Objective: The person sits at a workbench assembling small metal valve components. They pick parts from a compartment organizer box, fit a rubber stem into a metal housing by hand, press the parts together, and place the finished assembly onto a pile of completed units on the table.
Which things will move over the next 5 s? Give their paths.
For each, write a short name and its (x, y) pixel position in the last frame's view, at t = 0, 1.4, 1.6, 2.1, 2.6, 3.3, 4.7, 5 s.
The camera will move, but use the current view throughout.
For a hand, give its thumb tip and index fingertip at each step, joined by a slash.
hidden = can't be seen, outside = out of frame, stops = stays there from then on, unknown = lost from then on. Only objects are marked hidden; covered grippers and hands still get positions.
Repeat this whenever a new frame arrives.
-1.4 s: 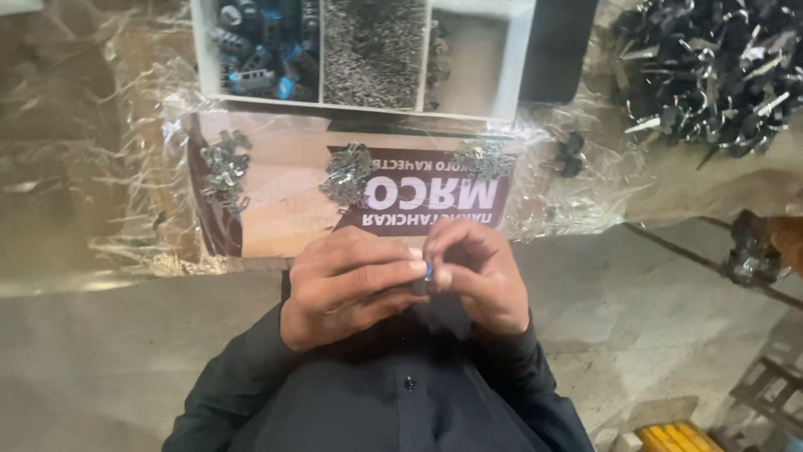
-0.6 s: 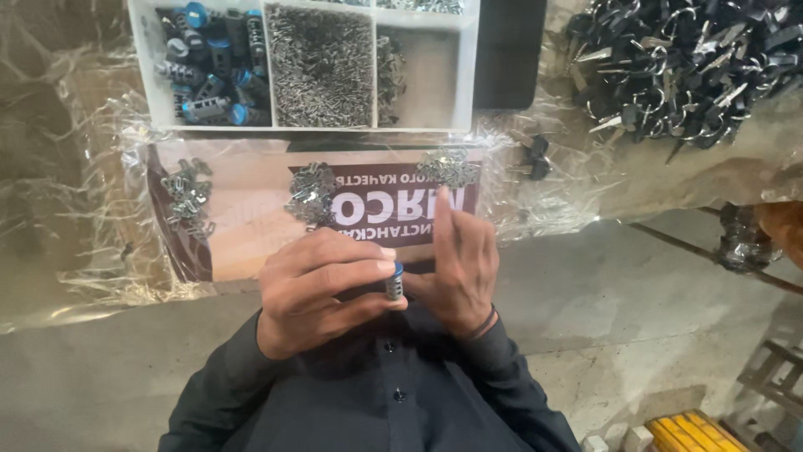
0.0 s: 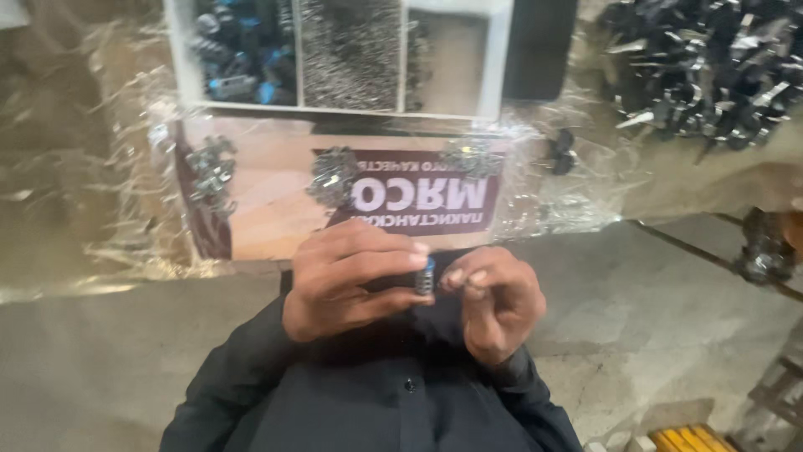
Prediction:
grey lock cylinder with blue cap: (424, 277) (381, 270) (402, 281) (404, 278) (390, 293) (209, 286) (409, 289) (416, 281)
left hand: (419, 297)/(416, 257) (383, 294)/(368, 249) (396, 302)/(387, 257) (396, 298)/(390, 259) (388, 308)/(378, 273) (240, 297)/(177, 275) (406, 305)/(401, 267) (409, 300)/(409, 267)
right hand: (467, 281)/(470, 281) (417, 279)/(421, 272) (421, 307)/(424, 295) (421, 283)/(429, 278) (400, 286)/(407, 270) (283, 261)/(269, 211) (424, 285)/(429, 286) (429, 287)/(431, 266)

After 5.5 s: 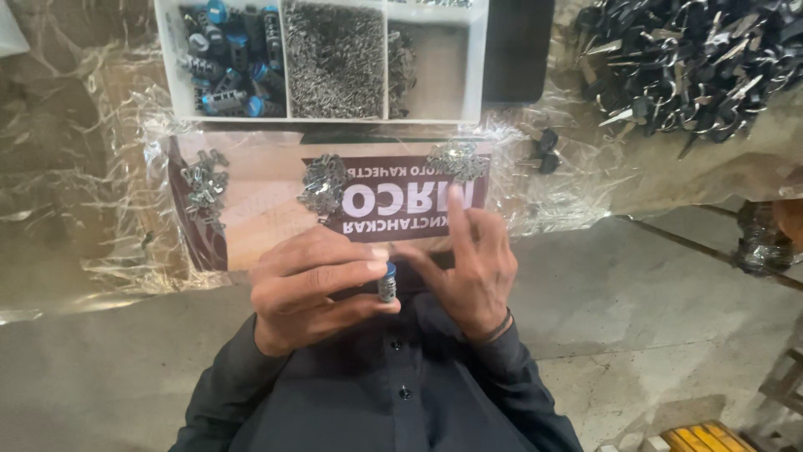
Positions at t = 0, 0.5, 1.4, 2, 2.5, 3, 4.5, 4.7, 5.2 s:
grey lock cylinder with blue cap: (388, 282) (412, 288) (338, 286) (373, 283) (380, 286) (388, 281) (408, 250) (394, 246) hidden
black-headed keys on a ring: (546, 151) (546, 151) (546, 151) (546, 151) (546, 151) (546, 151) (440, 248) (431, 245) hidden
left hand: (394, 304)/(378, 260) (409, 309)/(404, 266) (350, 308)/(321, 267) (373, 302)/(355, 262) (380, 307)/(364, 265) (384, 296)/(377, 262) (401, 267)/(399, 244) (394, 265)/(384, 238) (321, 235)/(289, 208)
right hand: (413, 248)/(452, 201) (439, 284)/(448, 280) (376, 247)/(378, 222) (410, 286)/(412, 282) (397, 282)/(406, 280) (405, 286)/(411, 269) (428, 256)/(432, 228) (426, 261)/(426, 229) (548, 95)/outside

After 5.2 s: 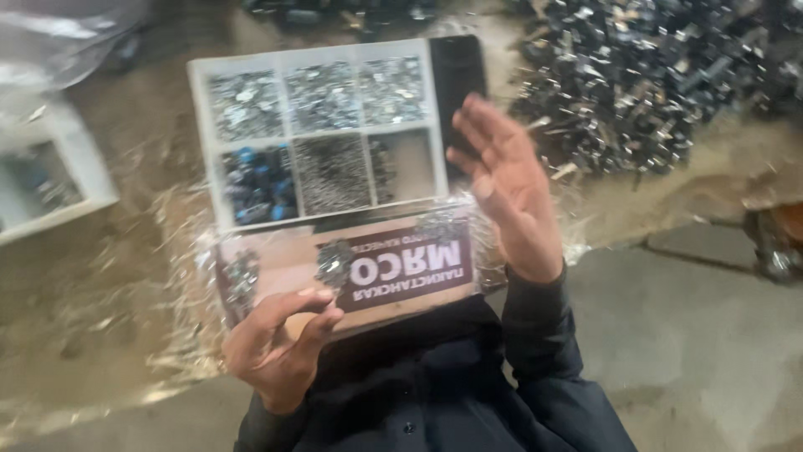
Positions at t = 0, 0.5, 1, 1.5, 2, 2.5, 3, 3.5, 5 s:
black-headed keys on a ring: hidden (567, 116) (434, 294) (552, 208) (524, 211) (494, 202) stops
grey lock cylinder with blue cap: hidden hidden hidden hidden hidden (396, 267) (374, 260) (319, 193) (317, 195)
left hand: (335, 307)/(307, 288) (357, 295)/(335, 275) (408, 310)/(425, 274) (270, 234)/(268, 201) (241, 205)/(240, 169) (374, 299)/(368, 266) (370, 270)/(357, 231) (329, 209)/(304, 167) (328, 212)/(302, 176)
right hand: (484, 177)/(490, 106) (557, 99)/(567, 91) (441, 309)/(440, 270) (521, 193)/(536, 192) (508, 199)/(522, 196) (420, 279)/(427, 244) (377, 260)/(375, 216) (348, 177)/(347, 167) (350, 194)/(347, 189)

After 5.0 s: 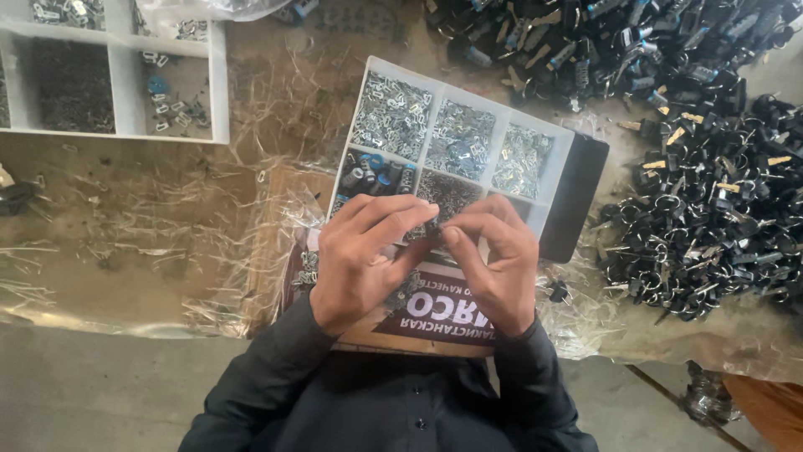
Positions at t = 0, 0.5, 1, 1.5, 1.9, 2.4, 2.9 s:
grey lock cylinder with blue cap: (429, 226) (434, 235) stops

